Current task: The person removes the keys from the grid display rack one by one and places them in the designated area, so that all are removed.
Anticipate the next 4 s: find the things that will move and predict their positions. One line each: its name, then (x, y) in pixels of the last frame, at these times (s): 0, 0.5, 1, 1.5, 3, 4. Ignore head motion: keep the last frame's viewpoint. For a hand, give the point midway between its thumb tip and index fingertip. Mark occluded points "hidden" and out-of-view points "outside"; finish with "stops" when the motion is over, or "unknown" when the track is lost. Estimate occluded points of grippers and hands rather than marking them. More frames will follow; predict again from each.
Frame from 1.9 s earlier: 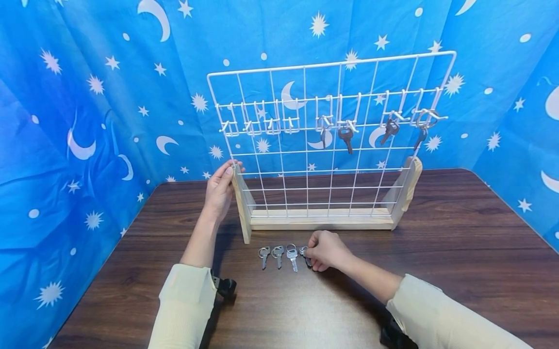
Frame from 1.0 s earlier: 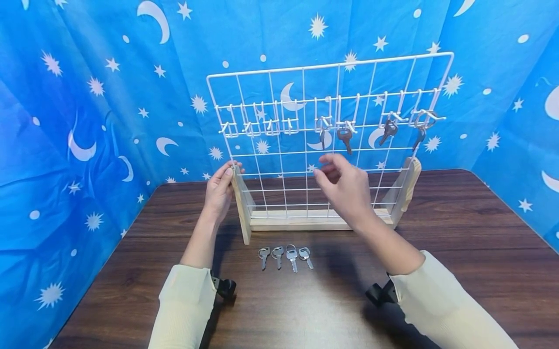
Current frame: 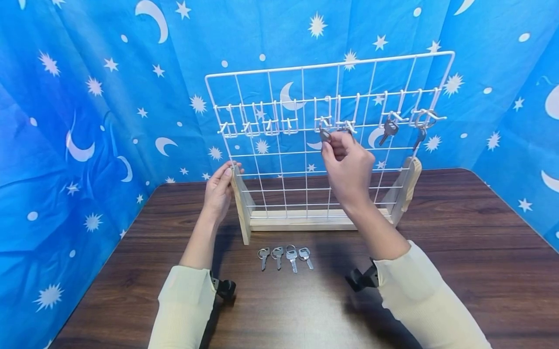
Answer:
silver key with ring: (325, 137) (326, 145) (336, 140) (336, 127) (320, 196) (317, 227)
right hand: (328, 140) (330, 147) (342, 140) (341, 127) (325, 196) (322, 228)

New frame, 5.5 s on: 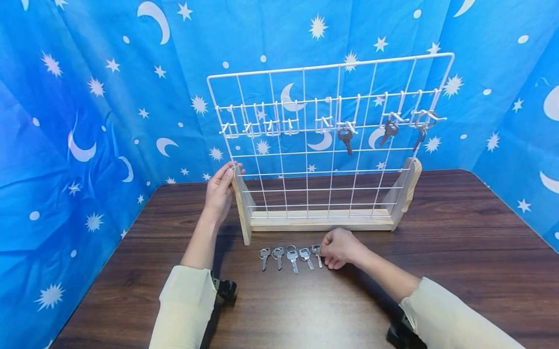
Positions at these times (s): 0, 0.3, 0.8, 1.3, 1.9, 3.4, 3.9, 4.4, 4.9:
silver key with ring: (346, 139) (346, 139) (346, 139) (346, 139) (346, 136) (351, 148) (359, 150) (368, 148) (374, 147)
right hand: (324, 253) (327, 252) (337, 205) (360, 146) (351, 135) (357, 151) (365, 151) (375, 149) (378, 149)

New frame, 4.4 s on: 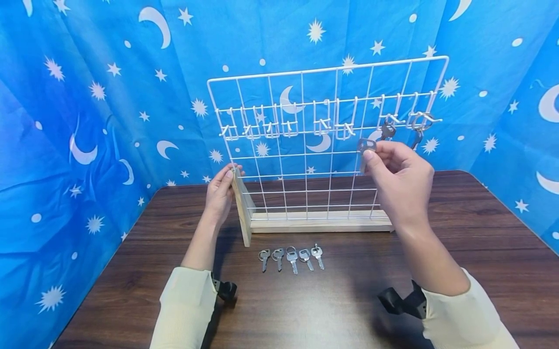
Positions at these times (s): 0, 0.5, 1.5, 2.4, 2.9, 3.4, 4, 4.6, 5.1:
silver key with ring: (366, 149) (372, 148) (356, 184) (332, 221) (331, 238) (330, 249) stops
right hand: (372, 150) (375, 150) (362, 183) (338, 220) (335, 237) (335, 247) (336, 249) (338, 251) (346, 223)

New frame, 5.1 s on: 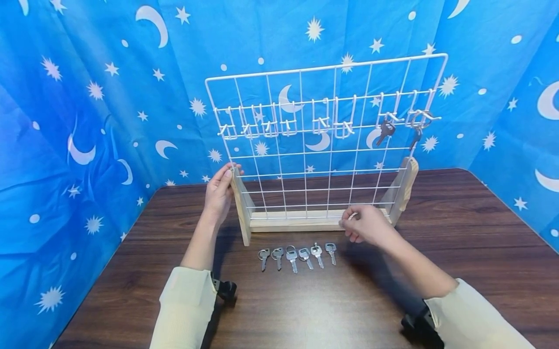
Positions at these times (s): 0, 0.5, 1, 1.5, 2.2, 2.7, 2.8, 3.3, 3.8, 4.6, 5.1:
silver key with ring: (385, 132) (385, 132) (385, 132) (386, 131) (395, 138) (402, 139) (403, 138) (412, 126) (411, 121) (382, 162) (365, 186)
right hand: (345, 222) (370, 174) (386, 140) (389, 132) (397, 139) (403, 140) (405, 138) (414, 126) (413, 122) (386, 162) (370, 185)

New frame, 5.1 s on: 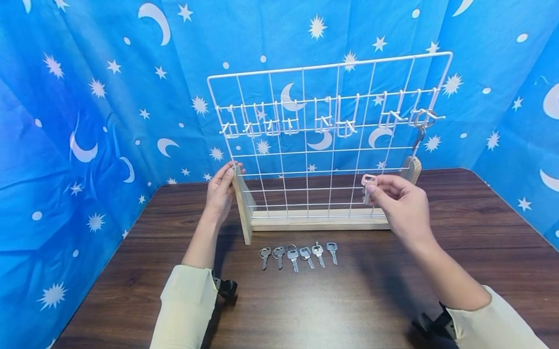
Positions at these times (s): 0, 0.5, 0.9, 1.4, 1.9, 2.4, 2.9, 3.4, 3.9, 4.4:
silver key with ring: (368, 185) (361, 203) (357, 217) (352, 232) (348, 243) (347, 249) stops
right hand: (372, 184) (363, 203) (360, 217) (356, 232) (351, 243) (350, 247) (352, 251) (354, 251) (360, 232) (389, 186)

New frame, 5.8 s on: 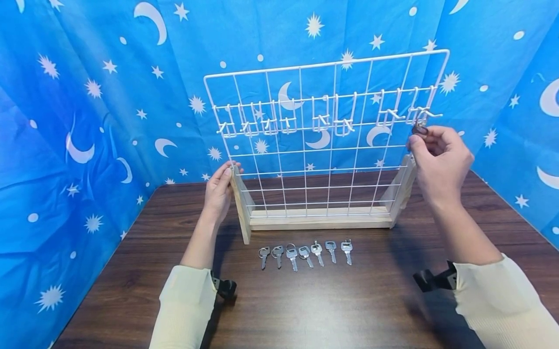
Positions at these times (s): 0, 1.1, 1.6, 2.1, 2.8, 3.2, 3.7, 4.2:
silver key with ring: (418, 132) (438, 138) (451, 125) (457, 110) (444, 138) (423, 161) (399, 182) (387, 201)
right hand: (418, 133) (440, 139) (450, 126) (457, 111) (444, 139) (425, 162) (403, 183) (388, 200)

